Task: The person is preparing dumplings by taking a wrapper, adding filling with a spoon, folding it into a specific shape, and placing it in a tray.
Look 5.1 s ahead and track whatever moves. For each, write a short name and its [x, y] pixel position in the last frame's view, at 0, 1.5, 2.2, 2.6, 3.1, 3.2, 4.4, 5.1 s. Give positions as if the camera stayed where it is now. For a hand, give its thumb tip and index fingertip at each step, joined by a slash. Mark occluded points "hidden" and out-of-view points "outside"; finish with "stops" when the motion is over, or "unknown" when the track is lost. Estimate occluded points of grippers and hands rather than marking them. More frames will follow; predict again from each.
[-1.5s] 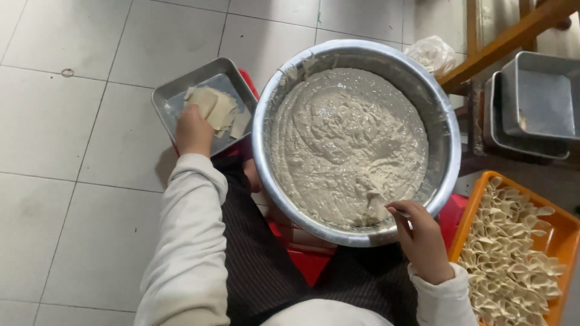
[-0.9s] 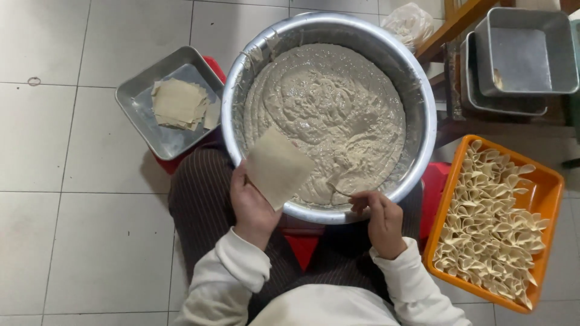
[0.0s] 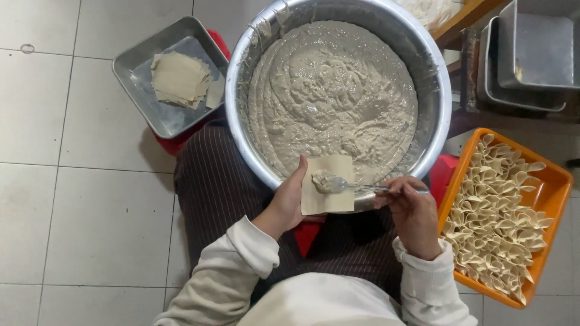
metal spoon: [355, 186] [405, 197] [405, 197] [405, 197] [405, 197] [405, 197] [376, 187] [376, 185]
square dumpling wrapper: [328, 184] [359, 185] [350, 199] [442, 181] [565, 199] [541, 195] hidden hidden
left hand: [303, 161]/[331, 165] [351, 205]/[359, 185] [340, 204]/[343, 198] [326, 187]/[339, 183] [324, 185]/[333, 189] [325, 183]/[334, 186] [193, 70]/[192, 66] [193, 93]/[202, 93]
right hand: [410, 185]/[395, 193] [363, 193]/[379, 187] [344, 217]/[337, 201] [439, 194]/[443, 182] [560, 206]/[556, 194] [538, 204]/[524, 197] [390, 207]/[390, 189] [383, 189]/[382, 183]

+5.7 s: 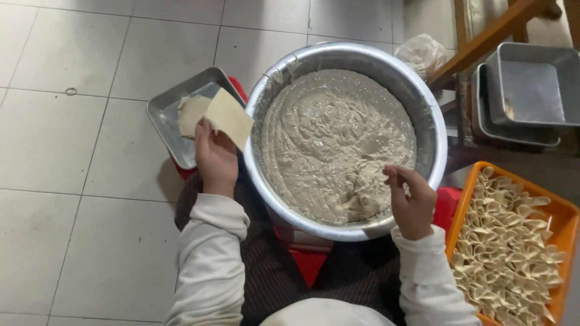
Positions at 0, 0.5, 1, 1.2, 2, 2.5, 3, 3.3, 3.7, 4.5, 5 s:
metal spoon: [384, 177] [372, 171] [392, 175] [369, 198] [389, 208] stops
square dumpling wrapper: [229, 118] [312, 176] [332, 200] [337, 201] [337, 190] [360, 188] [364, 200] [345, 195] [360, 216] outside [552, 240]
left hand: [204, 120]/[210, 118] [302, 168]/[310, 166] [315, 173]/[334, 181] [316, 172]/[342, 183] [319, 167]/[342, 169] [331, 182]/[350, 176] [354, 207]/[356, 195] [336, 195]/[337, 190] [344, 208]/[356, 197] [326, 189]/[333, 183] [325, 186]/[332, 181]
right hand: [390, 170]/[387, 169] [402, 170]/[389, 169] [444, 178]/[424, 179] [405, 193]/[391, 198] [356, 216]/[369, 189] [373, 201]/[377, 195] [374, 204]/[385, 207] [349, 222]/[377, 206] [364, 219]/[349, 216] outside [543, 249]/[541, 236]

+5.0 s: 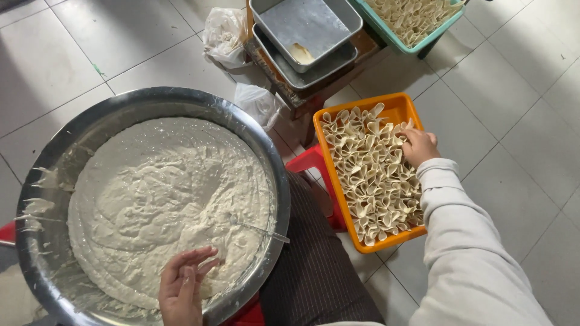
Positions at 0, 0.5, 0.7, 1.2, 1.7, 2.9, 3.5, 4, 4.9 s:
metal spoon: [259, 230] [259, 230] [259, 230] [259, 230] [259, 230] [259, 230] [259, 230] [259, 230] [229, 202]
square dumpling wrapper: [4, 303] [4, 303] [4, 303] [7, 288] [18, 278] [162, 272] [178, 255] [135, 257] [168, 272]
left hand: [189, 267]/[193, 254] [136, 281]/[135, 268] [51, 282]/[40, 275] [32, 297]/[19, 289] [45, 274]/[20, 274] [146, 256]/[170, 241] [173, 244]/[194, 226] [97, 274]/[129, 248] [137, 282]/[161, 259]
right hand: [406, 141]/[401, 129] [426, 142]/[423, 132] [368, 167]/[368, 151] [276, 239]/[262, 221] [213, 242]/[189, 198] outside [211, 224]/[184, 208] [271, 281]/[246, 242] [253, 176]/[245, 189]

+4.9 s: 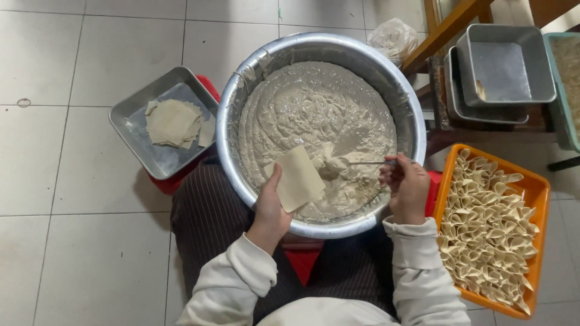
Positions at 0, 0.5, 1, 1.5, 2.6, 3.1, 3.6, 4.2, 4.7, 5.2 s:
metal spoon: [359, 163] [356, 165] [378, 150] [377, 157] [365, 158] [361, 160] [384, 168] [400, 203] stops
square dumpling wrapper: [295, 178] [284, 170] [279, 168] [284, 170] [291, 168] [306, 176] [301, 174] [328, 190] [345, 171] [343, 185]
left hand: [274, 169]/[289, 167] [263, 163]/[278, 161] [257, 163]/[269, 159] [260, 161]/[276, 160] [268, 160]/[284, 155] [284, 163]/[299, 162] [277, 160]/[297, 159] [314, 175]/[335, 175] [332, 198]/[332, 173] [334, 200]/[334, 186]
right hand: [402, 155]/[388, 160] [378, 162]/[365, 164] [414, 153]/[399, 151] [416, 158]/[404, 157] [383, 161]/[373, 163] [403, 160]/[387, 158] [431, 171]/[420, 171] [347, 196]/[346, 193] [355, 190]/[357, 187] [353, 192]/[363, 191]

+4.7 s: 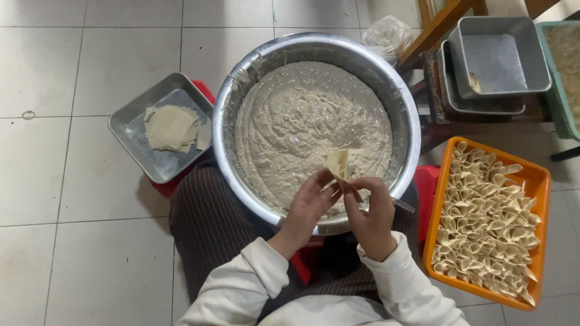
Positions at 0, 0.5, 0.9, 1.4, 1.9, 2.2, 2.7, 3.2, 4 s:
metal spoon: [395, 201] [395, 201] [395, 201] [395, 201] [395, 201] [395, 201] [395, 201] [370, 197] [349, 196]
square dumpling wrapper: [339, 167] [338, 181] [331, 197] [379, 204] [548, 185] [509, 176] hidden hidden hidden
left hand: [328, 194]/[327, 169] [330, 196]/[329, 182] [324, 197]/[322, 192] [329, 205]/[339, 194] [276, 175]/[284, 167] [265, 167]/[273, 162] [251, 156]/[258, 143] [195, 135]/[183, 122] [176, 135]/[176, 125]
right hand: [350, 186]/[351, 182] [348, 187]/[357, 186] [343, 212]/[359, 187] [372, 210]/[372, 201] [541, 176]/[548, 196] [508, 183]/[499, 180] [552, 165]/[543, 158] [374, 218]/[372, 194] [355, 203]/[347, 188]

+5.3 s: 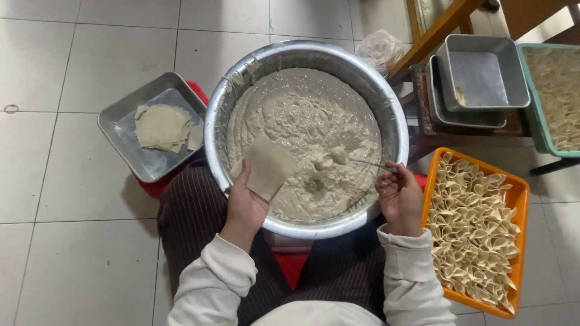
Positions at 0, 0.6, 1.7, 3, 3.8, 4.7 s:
metal spoon: [362, 162] [321, 184] [346, 172] hidden hidden [358, 196]
square dumpling wrapper: [266, 168] [296, 189] [292, 185] [313, 199] [323, 194] [394, 189]
left hand: [243, 158]/[260, 155] [271, 169]/[295, 172] [274, 169]/[295, 172] [310, 188]/[322, 191] [317, 198]/[318, 187] [302, 198]/[306, 187]
right hand: [401, 164]/[389, 163] [364, 173]/[354, 182] [388, 163]/[375, 167] [325, 197]/[325, 193] [328, 199]/[344, 192] [387, 198]/[392, 186]

